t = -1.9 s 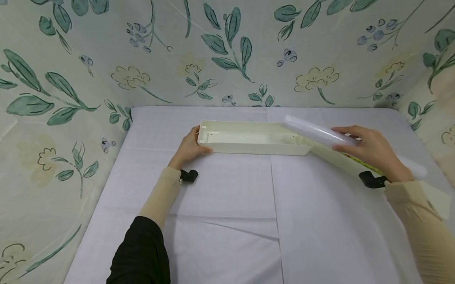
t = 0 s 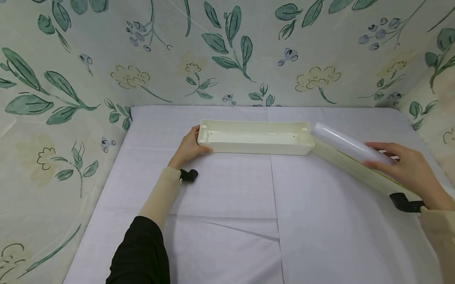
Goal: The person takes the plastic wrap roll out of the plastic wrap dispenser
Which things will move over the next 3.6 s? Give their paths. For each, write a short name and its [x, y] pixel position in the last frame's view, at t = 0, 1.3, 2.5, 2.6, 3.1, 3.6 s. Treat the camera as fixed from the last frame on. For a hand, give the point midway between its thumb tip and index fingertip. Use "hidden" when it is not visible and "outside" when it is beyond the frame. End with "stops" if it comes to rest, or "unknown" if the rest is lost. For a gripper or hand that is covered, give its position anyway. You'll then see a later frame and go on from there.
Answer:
plastic wrap roll: [382, 163] [378, 172] [367, 183] [366, 183] [363, 186] [359, 187]
right hand: [372, 154] [377, 169] [368, 181] [368, 181] [363, 184] [360, 185]

